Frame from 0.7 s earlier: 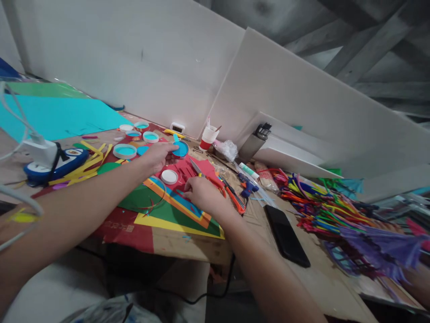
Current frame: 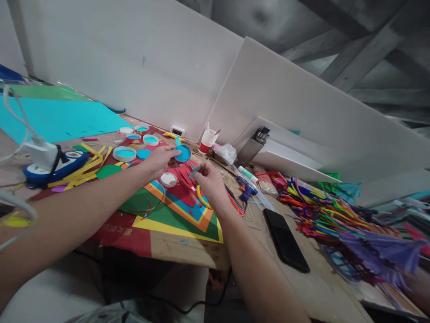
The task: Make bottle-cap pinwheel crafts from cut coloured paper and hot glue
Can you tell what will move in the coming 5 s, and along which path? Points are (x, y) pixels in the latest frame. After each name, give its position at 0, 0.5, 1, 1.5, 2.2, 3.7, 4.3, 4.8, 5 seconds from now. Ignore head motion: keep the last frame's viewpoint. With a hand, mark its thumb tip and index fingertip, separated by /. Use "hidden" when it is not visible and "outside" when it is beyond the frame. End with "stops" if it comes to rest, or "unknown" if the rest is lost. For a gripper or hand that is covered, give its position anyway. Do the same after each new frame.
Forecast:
blue paper disc with tab: (183, 153) (188, 156) (190, 159) (191, 158) (188, 158) stops
bottle cap with purple paper lining: (183, 155) (188, 157) (190, 160) (191, 159) (188, 159) stops
left hand: (184, 150)/(183, 151) (188, 155)/(186, 154) (192, 158)/(190, 157) stops
right hand: (195, 175)/(194, 172) (196, 167)/(201, 169) (195, 169)/(198, 171) (195, 169)/(196, 170) (193, 168)/(196, 171) (199, 162)/(198, 170) (194, 167)/(196, 175) stops

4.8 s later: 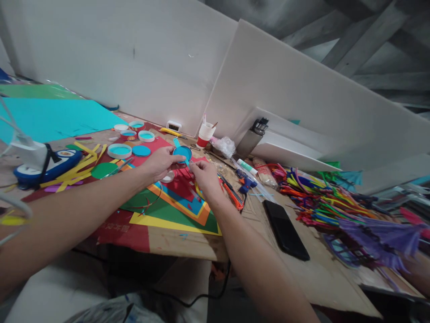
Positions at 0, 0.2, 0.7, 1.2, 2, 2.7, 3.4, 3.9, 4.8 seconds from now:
blue paper disc with tab: (182, 154) (183, 154) (164, 134) (171, 142) hidden hidden hidden hidden hidden
short light-blue paper strip: (187, 162) (187, 162) (175, 141) (180, 151) hidden hidden (196, 170) (196, 173) hidden
white bottle cap: (168, 178) (168, 178) (164, 175) (169, 173) (191, 158) (192, 158) (188, 158) (189, 160) (190, 162)
bottle cap with purple paper lining: (182, 155) (183, 155) (177, 149) (171, 144) hidden hidden hidden hidden hidden
left hand: (189, 158)/(184, 154) (188, 156)/(184, 154) (163, 134)/(159, 132) (166, 136)/(169, 138) (185, 150)/(191, 153) (188, 149)/(193, 153) (188, 157)/(195, 155) (191, 158)/(194, 158) (192, 159)/(194, 160)
right hand: (190, 162)/(191, 170) (190, 162)/(192, 170) (171, 175)/(176, 165) (165, 179)/(168, 165) (189, 165)/(194, 148) (191, 165)/(195, 148) (196, 154)/(195, 154) (195, 158)/(197, 157) (195, 158)/(195, 159)

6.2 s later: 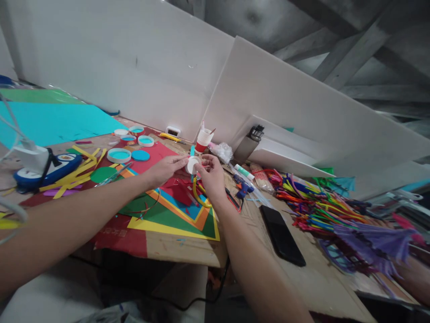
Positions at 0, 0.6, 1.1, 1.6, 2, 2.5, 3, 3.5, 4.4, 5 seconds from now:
blue paper disc with tab: hidden hidden hidden hidden hidden hidden hidden hidden (186, 164) (174, 151)
short light-blue paper strip: hidden hidden hidden hidden hidden hidden hidden hidden (187, 180) (174, 163)
left hand: (191, 160)/(197, 163) (189, 159)/(194, 153) (188, 161)/(194, 152) (193, 165)/(196, 161) (192, 163)/(195, 158) (185, 151)/(194, 158) (184, 152)/(194, 157) (186, 157)/(195, 164) (185, 156)/(196, 162) (177, 150)/(179, 148)
right hand: (197, 163)/(200, 156) (188, 166)/(193, 153) (189, 164)/(194, 152) (189, 169)/(197, 156) (194, 163)/(193, 160) (196, 162)/(196, 160) (190, 165)/(198, 148) (188, 170)/(193, 156) (189, 168)/(192, 155) (190, 166)/(190, 167)

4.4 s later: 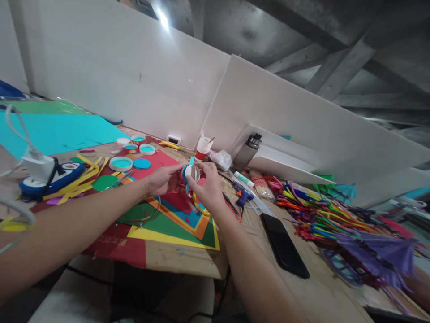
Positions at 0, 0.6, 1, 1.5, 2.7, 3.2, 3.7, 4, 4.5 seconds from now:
blue hot glue gun: (244, 195) (244, 195) (244, 195) (244, 195) (244, 195) (248, 191) (252, 188) (252, 166) (206, 161)
blue paper disc with tab: (187, 172) (175, 159) (184, 170) (186, 174) (183, 191) (180, 195) stops
short light-blue paper strip: (187, 188) (175, 170) (180, 182) (182, 185) (179, 204) stops
white bottle cap: (193, 173) (192, 178) (176, 199) stops
bottle cap with purple paper lining: (185, 173) hidden hidden hidden (174, 164) (179, 159) (181, 160) (177, 159) (176, 159)
left hand: (186, 164)/(196, 170) (178, 158)/(180, 156) (183, 159)/(189, 169) (187, 162)/(194, 173) (174, 148)/(181, 161) (179, 155)/(185, 150) (178, 153)/(185, 155) (171, 150)/(181, 154) (171, 149)/(182, 157)
right hand: (190, 175)/(193, 163) (190, 173)/(190, 175) (189, 175)/(192, 168) (192, 177)/(193, 168) (185, 183)/(191, 172) (235, 178)/(240, 178) (242, 184)/(245, 183) (240, 176)/(245, 172) (201, 173)/(200, 165)

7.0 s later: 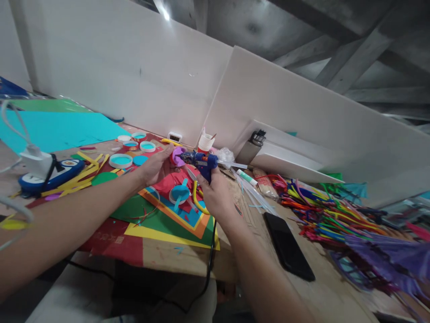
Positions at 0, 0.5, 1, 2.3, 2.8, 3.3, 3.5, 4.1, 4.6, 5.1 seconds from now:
blue hot glue gun: (204, 161) (206, 161) (207, 161) (211, 161) (252, 179) (242, 188) (237, 193) stops
blue paper disc with tab: (179, 193) (179, 193) (179, 193) (179, 193) (179, 193) (179, 193) (179, 193) (192, 174) stops
short light-blue paper strip: (177, 204) (177, 204) (177, 204) (177, 204) (177, 204) (177, 204) (177, 204) (187, 185) stops
bottle cap with purple paper lining: (178, 157) (179, 157) (180, 157) (174, 151) (174, 149) (173, 150) (173, 149) (178, 160) (186, 168) (187, 167)
left hand: (173, 145)/(184, 151) (173, 145)/(183, 152) (174, 146)/(185, 152) (168, 139)/(180, 145) (167, 139)/(179, 146) (166, 139)/(178, 146) (167, 140)/(179, 146) (175, 150)/(184, 156) (189, 161)/(190, 168) (194, 166)/(195, 175)
right hand: (198, 174)/(199, 161) (200, 172)/(201, 161) (202, 172)/(202, 161) (203, 171)/(204, 166) (242, 181)/(247, 184) (233, 185)/(235, 188) (197, 185)/(200, 186) (198, 172)/(200, 173) (196, 169)/(195, 169) (198, 170)/(197, 169)

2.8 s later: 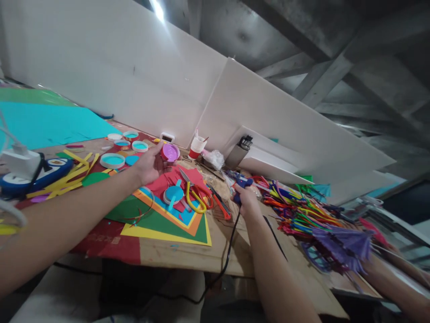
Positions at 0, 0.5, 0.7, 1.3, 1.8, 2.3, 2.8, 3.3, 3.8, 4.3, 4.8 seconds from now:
blue hot glue gun: (241, 181) (232, 190) (228, 194) stops
blue paper disc with tab: (174, 194) (174, 194) (174, 194) (188, 176) (185, 173) (187, 173) (183, 168) (186, 171) (189, 173) stops
short light-blue paper strip: (171, 205) (171, 205) (171, 205) (182, 187) (181, 185) (184, 186) (180, 182) (185, 185) (185, 187) stops
bottle cap with purple paper lining: (171, 152) (170, 153) (169, 152) (174, 162) (182, 170) (182, 169) (183, 168) (186, 171) (189, 174) stops
left hand: (164, 142)/(175, 149) (163, 142)/(174, 149) (164, 142)/(175, 149) (171, 152)/(179, 158) (185, 163)/(186, 170) (190, 169)/(190, 177) (188, 167)/(191, 169) (192, 176)/(191, 176) (189, 179)/(187, 178) (188, 175)/(182, 176) (188, 178)/(185, 179)
right hand: (232, 183)/(236, 186) (224, 187)/(225, 189) (191, 186)/(194, 187) (193, 174)/(194, 175) (191, 172)/(190, 171) (193, 172)/(192, 171) (188, 173)/(189, 169) (191, 173)/(191, 175) (188, 178)/(190, 175) (193, 171)/(190, 176) (192, 174)/(191, 179)

